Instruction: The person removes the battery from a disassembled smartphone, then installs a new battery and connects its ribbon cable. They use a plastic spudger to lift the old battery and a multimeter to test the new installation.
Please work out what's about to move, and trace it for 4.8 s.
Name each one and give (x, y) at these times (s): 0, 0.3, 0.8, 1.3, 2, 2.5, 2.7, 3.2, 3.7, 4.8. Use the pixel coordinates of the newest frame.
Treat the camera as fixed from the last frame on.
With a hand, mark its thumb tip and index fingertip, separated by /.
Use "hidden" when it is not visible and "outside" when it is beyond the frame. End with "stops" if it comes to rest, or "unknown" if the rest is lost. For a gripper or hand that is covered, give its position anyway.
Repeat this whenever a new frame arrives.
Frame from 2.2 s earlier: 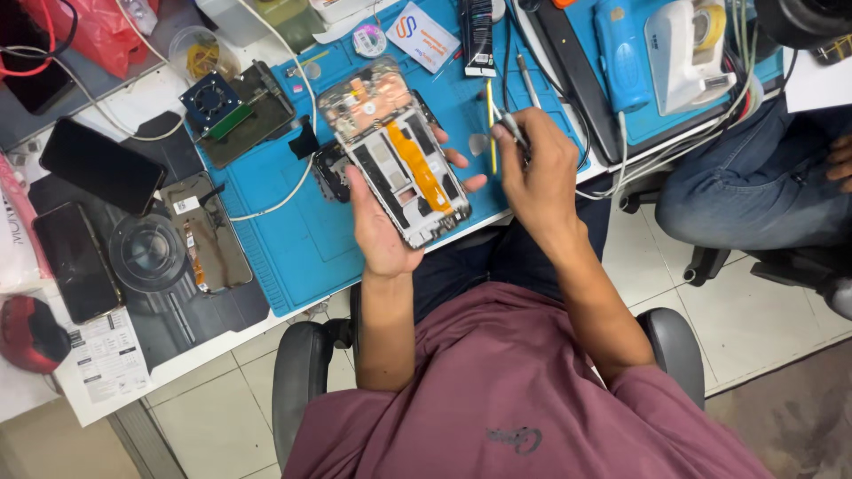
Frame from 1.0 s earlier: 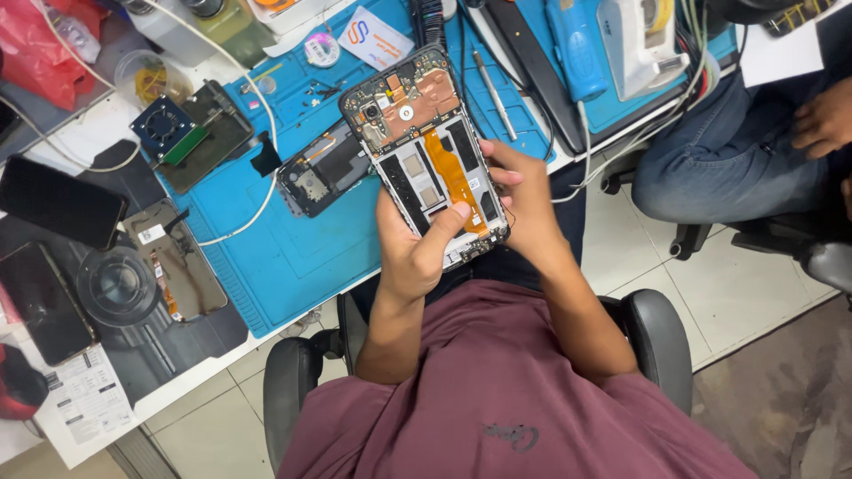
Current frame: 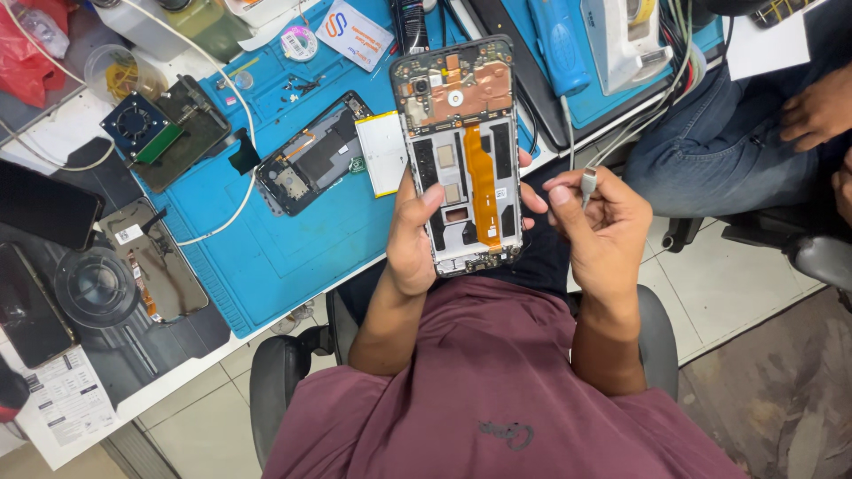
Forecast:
opened smartphone chassis: (461, 157) (482, 132) (448, 90) (474, 112) (407, 148) (371, 182) (374, 178) (386, 160) (383, 151) (408, 138)
orange ribbon cable: (481, 184) (495, 161) (460, 113) (480, 137) (436, 165) (418, 173) (415, 168) (421, 155) (415, 148) (426, 146)
left hand: (433, 183)/(493, 140) (406, 142)/(504, 112) (381, 84)/(481, 58) (409, 112)/(503, 93) (362, 191)/(437, 126) (359, 230)/(407, 125) (362, 229)/(403, 122) (369, 206)/(416, 108) (365, 200)/(408, 98) (385, 201)/(418, 100)
right hand: (556, 190)/(553, 186) (569, 188)/(567, 185) (578, 249)/(595, 229) (604, 180)/(605, 175) (463, 229)/(467, 211) (481, 204)/(488, 191) (474, 188)/(479, 176) (469, 178)/(481, 163) (462, 168)/(468, 153) (460, 169)/(465, 159)

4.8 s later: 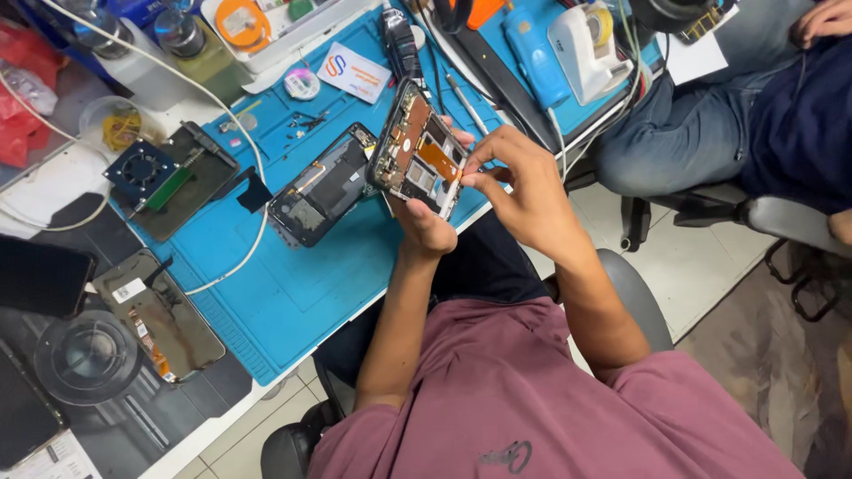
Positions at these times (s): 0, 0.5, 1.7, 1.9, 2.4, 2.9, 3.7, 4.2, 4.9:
opened smartphone chassis: (421, 153) (415, 173) (391, 179) (365, 182) (357, 178) (381, 159) (394, 153) (386, 153) (373, 153)
orange ribbon cable: (438, 158) (432, 168) (413, 172) (390, 173) (389, 171) (412, 166) (420, 163) (413, 162) (402, 162)
left hand: (410, 210)/(422, 122) (399, 220)/(427, 131) (388, 219)/(400, 137) (360, 221)/(372, 141) (356, 213)/(369, 134) (364, 220)/(392, 136) (391, 220)/(385, 129) (388, 212)/(382, 128) (362, 211)/(379, 132)
right hand: (466, 177)/(470, 168) (470, 181)/(472, 168) (459, 191)/(457, 174) (440, 194)/(438, 175) (459, 203)/(450, 181) (468, 188)/(469, 174) (462, 186)/(463, 170) (453, 191)/(456, 172) (457, 180)/(457, 167)

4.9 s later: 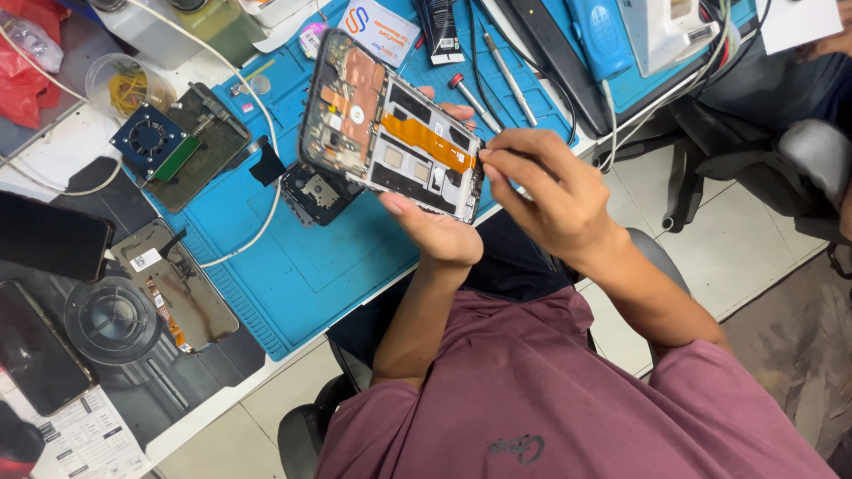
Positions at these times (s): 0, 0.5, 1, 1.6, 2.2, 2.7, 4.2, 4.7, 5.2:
opened smartphone chassis: (393, 129) (420, 120) (458, 137) (462, 148) (474, 165) (483, 150) (472, 139) (469, 141) (487, 166)
orange ribbon cable: (426, 141) (452, 128) (488, 146) (496, 172) (511, 190) (512, 181) (501, 158) (495, 154) (523, 146)
left hand: (378, 197)/(402, 102) (353, 137)/(444, 86) (371, 134)/(493, 91) (387, 210)/(509, 144) (391, 229)/(535, 160) (386, 178)/(524, 150) (406, 152)/(507, 126) (418, 148)/(494, 114) (432, 152)/(526, 150)
right hand: (488, 161)/(489, 149) (505, 208)/(501, 182) (529, 256)/(505, 240) (540, 268)/(530, 262) (538, 285)/(542, 281) (539, 291)/(568, 251) (527, 213)/(538, 210) (541, 183)/(538, 187) (605, 111)/(615, 106)

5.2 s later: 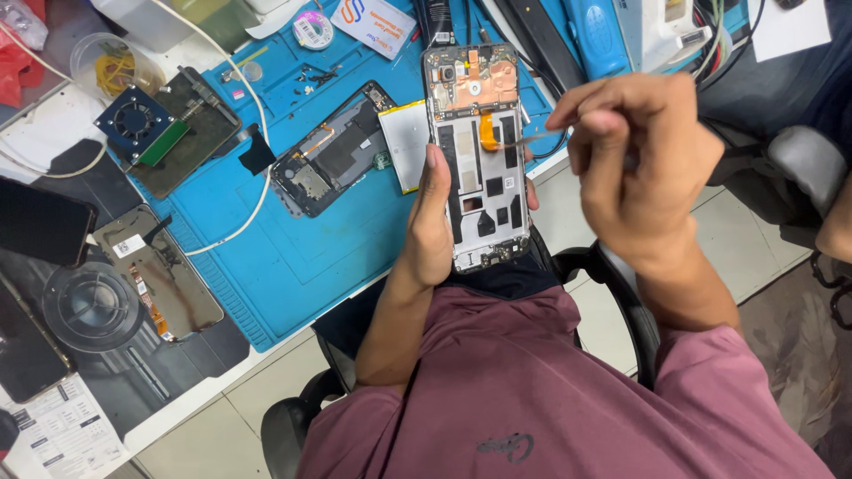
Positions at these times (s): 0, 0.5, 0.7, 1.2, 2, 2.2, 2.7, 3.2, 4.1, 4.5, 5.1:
opened smartphone chassis: (477, 157) (431, 153) (401, 128) (468, 126) (489, 136) (504, 131) (541, 151) (557, 168) (548, 183) (553, 171) (528, 156)
orange ribbon cable: (513, 137) (560, 64) (554, 83) (506, 135) (554, 198) (593, 210) (571, 215) (578, 215) (570, 229) (573, 227) (553, 214)
left hand: (423, 142)/(515, 143) (393, 177)/(465, 128) (392, 198)/(414, 110) (517, 160)/(457, 88) (493, 158)/(504, 111) (506, 138)/(526, 99) (547, 144)/(560, 106) (567, 160)/(567, 127) (565, 179)/(558, 134) (572, 183)/(555, 115) (548, 162)/(523, 99)
right hand: (593, 105)/(602, 100) (650, 14)/(646, 36) (615, 30)/(623, 34) (544, 111)/(530, 100) (576, 152)/(572, 142) (600, 159)/(597, 146) (590, 175)/(596, 163) (590, 194)/(631, 165) (577, 211)/(637, 168) (582, 203)/(645, 167) (560, 189)/(619, 147)

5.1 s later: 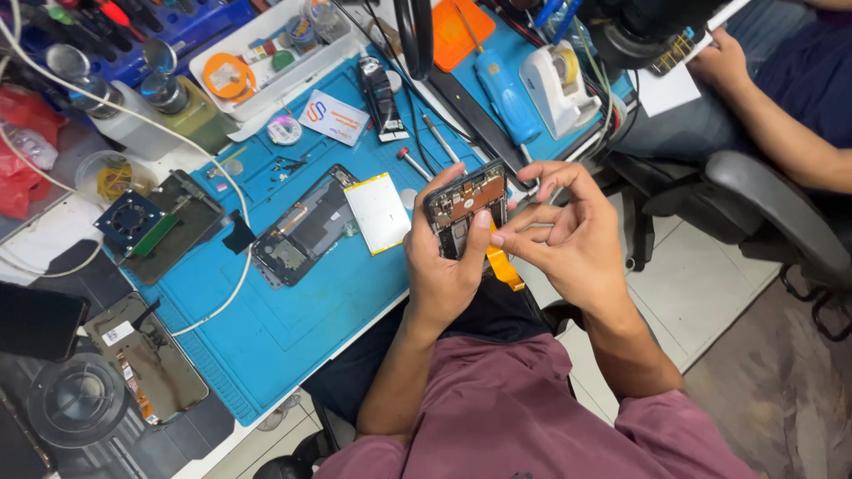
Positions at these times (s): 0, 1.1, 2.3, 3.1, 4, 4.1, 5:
opened smartphone chassis: (469, 213) (366, 242) (332, 213) (325, 222) stops
orange ribbon cable: (501, 259) (402, 269) (373, 233) (377, 239) (367, 225) (368, 224) (374, 223)
left hand: (485, 216)/(457, 169) (370, 233)/(363, 218) (335, 193)/(329, 176) (333, 210)/(320, 190) (313, 195)/(306, 176) stops
right hand: (504, 237)/(543, 198) (404, 269)/(422, 213) (425, 256)/(407, 212) (407, 272)/(399, 215) (418, 254)/(407, 216) (419, 254)/(411, 217) (422, 255)/(415, 221)

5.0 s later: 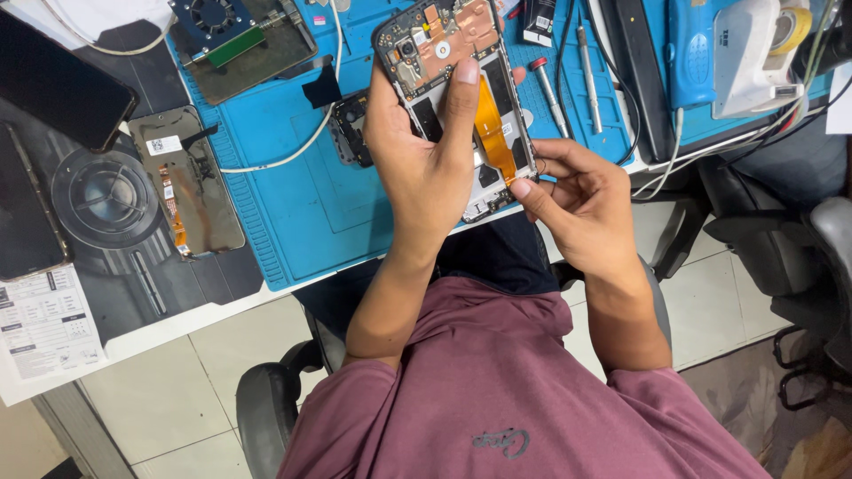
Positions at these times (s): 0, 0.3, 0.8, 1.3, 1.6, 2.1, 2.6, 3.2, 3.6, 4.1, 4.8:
opened smartphone chassis: (457, 106) (457, 109) (448, 111) (456, 108) (456, 106) (435, 137) (435, 131) (436, 114) (437, 116) (435, 126) (453, 142)
orange ribbon cable: (493, 130) (493, 133) (489, 138) (485, 127) (493, 138) (471, 167) (469, 161) (464, 144) (468, 142) (468, 157) (477, 162)
left hand: (464, 68)/(462, 39) (467, 73)/(464, 47) (454, 78)/(444, 47) (510, 154)/(450, 64) (519, 201)/(468, 120) (509, 219)/(458, 152) (509, 217)/(460, 153) (492, 176)/(458, 125) (472, 152)/(453, 126) (455, 126)/(452, 91) (486, 145)/(455, 89)
right hand: (518, 186)/(524, 145) (514, 187)/(522, 145) (523, 195)/(535, 157) (528, 192)/(539, 162) (531, 200)/(536, 170) (520, 216)/(530, 180) (520, 213)/(530, 175) (511, 212)/(512, 182) (506, 213)/(510, 186) (499, 212)/(500, 193) (483, 193)/(488, 197)

